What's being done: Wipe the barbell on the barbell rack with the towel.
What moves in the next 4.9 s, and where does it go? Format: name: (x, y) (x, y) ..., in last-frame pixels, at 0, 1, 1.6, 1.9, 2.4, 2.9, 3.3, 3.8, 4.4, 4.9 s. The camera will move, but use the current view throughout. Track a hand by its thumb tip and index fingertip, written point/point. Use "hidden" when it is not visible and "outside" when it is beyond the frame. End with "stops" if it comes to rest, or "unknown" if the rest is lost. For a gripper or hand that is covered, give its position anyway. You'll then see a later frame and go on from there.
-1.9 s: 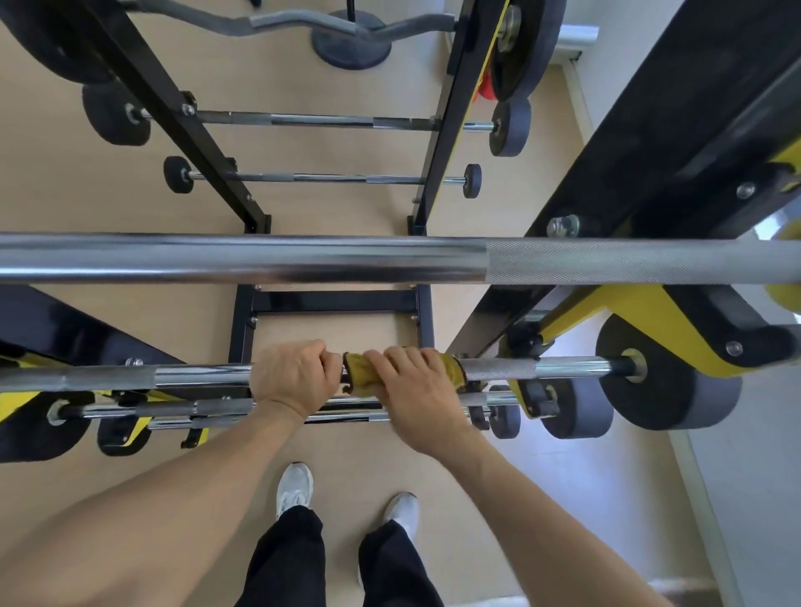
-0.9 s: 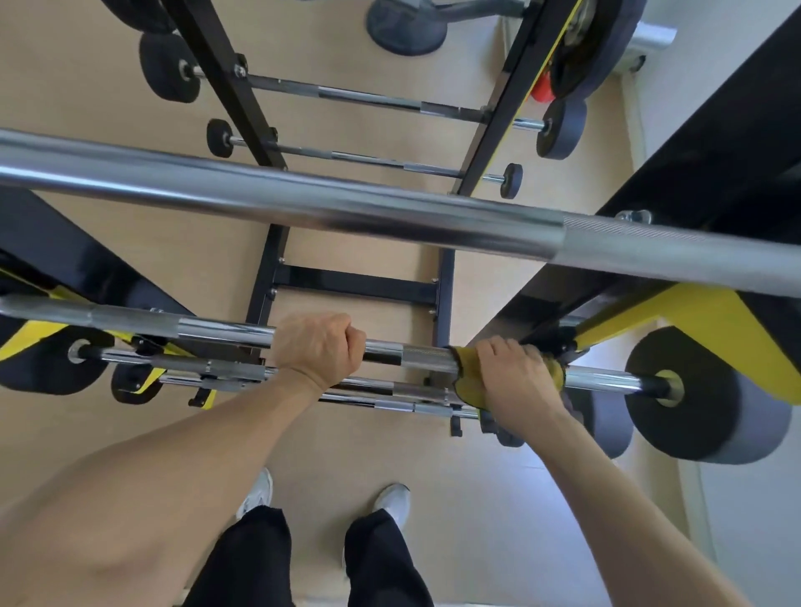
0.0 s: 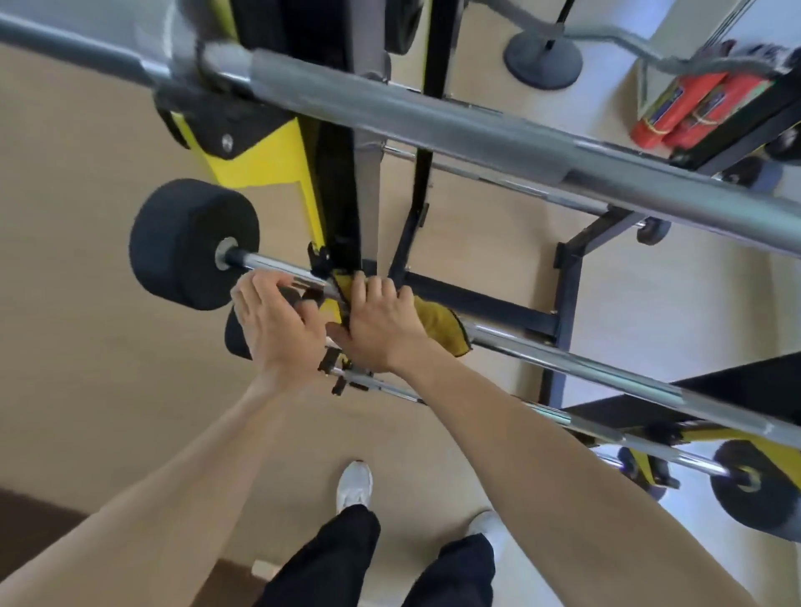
yellow and grey towel: (419, 320) (443, 331) (394, 310) (423, 326) (448, 329) (348, 304) (408, 329) (464, 335) (380, 301) (404, 374)
left hand: (297, 303)/(285, 285) (295, 281)/(304, 267) (300, 285)/(306, 269) (302, 285)/(306, 270) (302, 283)/(307, 270) (303, 281)/(307, 270) (301, 273)/(308, 271) (302, 274)/(308, 271) (303, 278)/(309, 265) (330, 398)/(328, 378)
right hand: (330, 320)/(360, 275) (434, 339)/(435, 302) (391, 327)/(390, 290) (406, 323)/(423, 312) (441, 336)/(448, 304) (346, 304)/(358, 284) (407, 320)/(430, 316) (458, 341)/(476, 325) (358, 338)/(345, 288) (391, 383)/(395, 350)

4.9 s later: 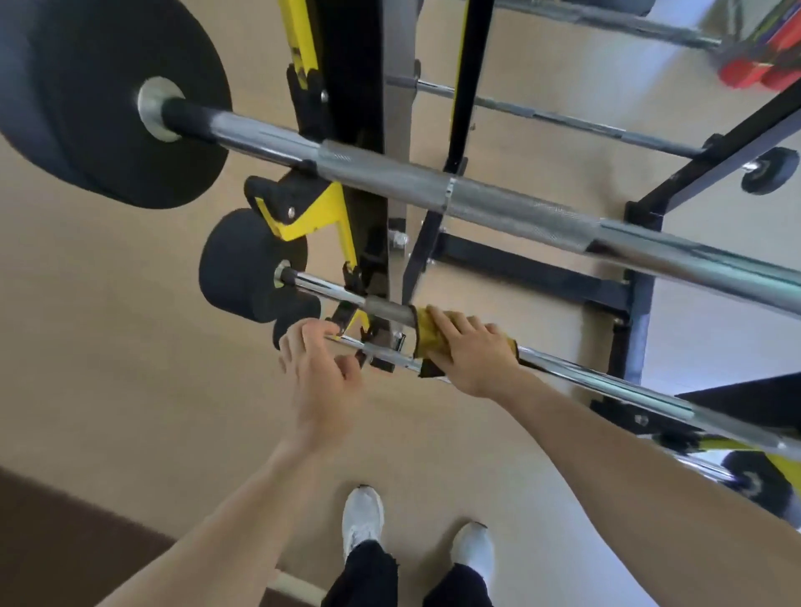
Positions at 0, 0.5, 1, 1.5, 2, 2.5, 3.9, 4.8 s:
yellow and grey towel: (444, 338) (402, 318) (468, 342) (471, 345) (474, 347) (456, 347) (390, 320) (793, 455)
left hand: (338, 363)/(336, 334) (362, 272)/(349, 270) (361, 272)/(339, 299) (360, 272)/(336, 297) (358, 273)/(339, 298) (349, 268)/(346, 299) (350, 269)/(342, 292) (643, 364)/(618, 372)
right hand: (426, 349)/(431, 305) (413, 339)/(394, 289) (449, 342)/(445, 314) (471, 346)/(472, 326) (471, 347)/(484, 334) (448, 335)/(471, 337) (383, 317)/(397, 298) (800, 460)/(792, 437)

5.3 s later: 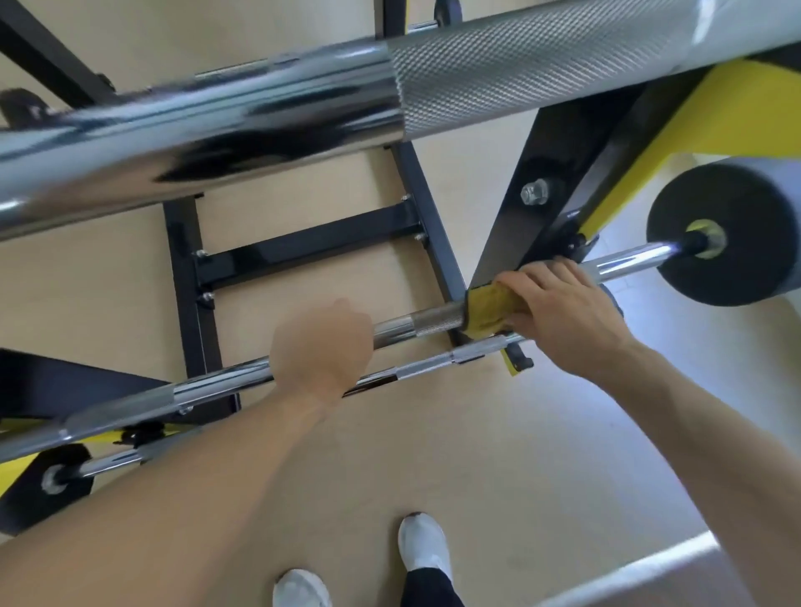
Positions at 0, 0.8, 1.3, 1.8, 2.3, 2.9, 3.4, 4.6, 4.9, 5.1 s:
yellow and grey towel: (507, 305) (431, 325) (422, 327) (433, 320) (421, 326) (426, 366) (416, 388) (419, 367) (440, 357) (426, 368)
left hand: (348, 312)/(338, 339) (350, 312)/(341, 343) (351, 310)/(340, 341) (355, 312)/(344, 343) (352, 309)/(342, 339) (378, 412)/(383, 385) (374, 365)/(368, 373) (366, 366)/(367, 361) (366, 386)/(370, 362) (369, 366)/(368, 363)
right hand: (510, 315)/(506, 284) (426, 351)/(399, 314) (401, 365)/(381, 328) (419, 347)/(398, 311) (402, 359)/(387, 322) (426, 397)/(415, 364) (385, 381)/(400, 370) (420, 370)/(418, 362) (426, 362)/(430, 356) (423, 375)/(425, 353)

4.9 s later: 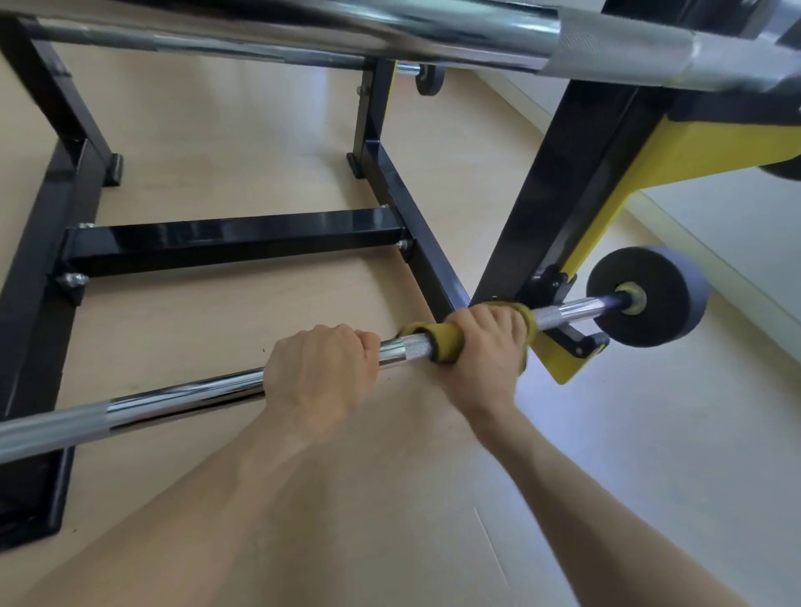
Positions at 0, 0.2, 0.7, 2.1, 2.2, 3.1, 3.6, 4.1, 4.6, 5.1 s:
yellow and grey towel: (466, 335) (444, 354) (422, 359) (494, 325) (448, 336) (250, 414) outside outside outside outside
left hand: (357, 344)/(352, 343) (357, 330)/(347, 344) (359, 323)/(345, 349) (353, 345)/(349, 344) (360, 330)/(348, 348) (103, 354)/(111, 354) outside outside outside outside
right hand: (442, 348)/(449, 335) (440, 366)/(442, 329) (427, 365)/(417, 335) (473, 340)/(483, 320) (442, 351)/(438, 333) (228, 415)/(234, 389) outside outside outside outside

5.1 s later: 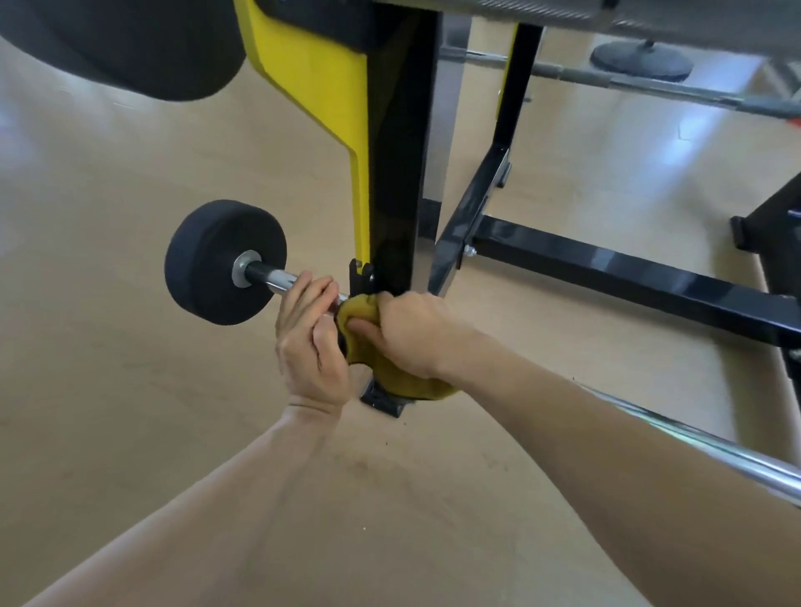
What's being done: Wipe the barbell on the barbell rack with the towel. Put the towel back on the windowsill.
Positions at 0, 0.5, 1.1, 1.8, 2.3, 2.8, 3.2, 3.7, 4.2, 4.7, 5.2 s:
yellow and grey towel: (382, 350) (401, 355) (366, 337) (475, 377) (453, 363) (439, 360) (369, 336) (530, 381) hidden hidden hidden
left hand: (316, 315)/(337, 288) (313, 314)/(334, 291) (312, 311)/(334, 289) (313, 313)/(333, 289) (308, 315)/(329, 290) (311, 315)/(332, 288) (308, 315)/(329, 289) (426, 395)/(419, 332) unknown
right hand: (348, 318)/(377, 313) (374, 332)/(400, 326) (357, 322)/(377, 305) (457, 382)/(467, 358) (448, 369)/(454, 327) (437, 364)/(452, 340) (377, 321)/(384, 300) (548, 423)/(496, 392) unknown

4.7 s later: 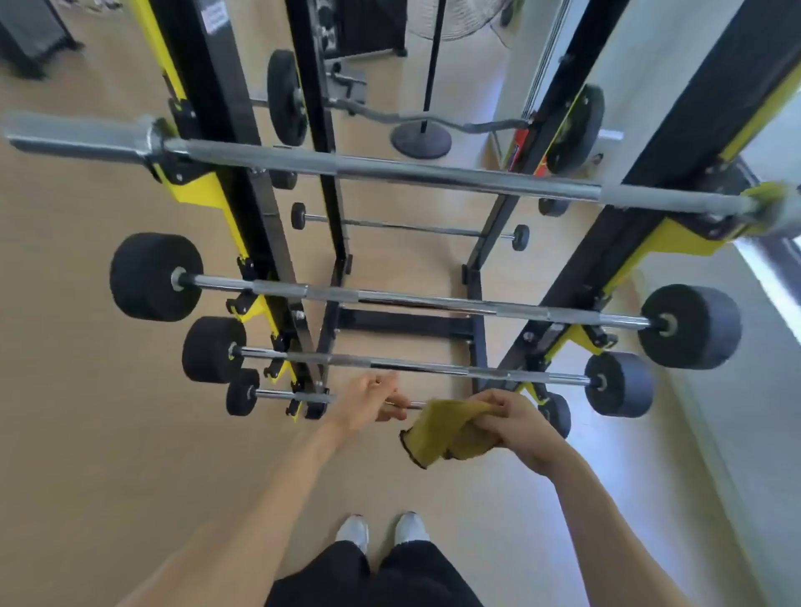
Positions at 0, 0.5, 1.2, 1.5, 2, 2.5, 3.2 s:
yellow and grey towel: (451, 429) (504, 448) (609, 553) outside outside outside outside
left hand: (402, 377)/(405, 392) (481, 431)/(465, 444) (600, 537)/(578, 526) outside outside outside outside
right hand: (472, 416)/(467, 411) (521, 422)/(524, 424) (673, 576)/(667, 556) outside outside outside outside

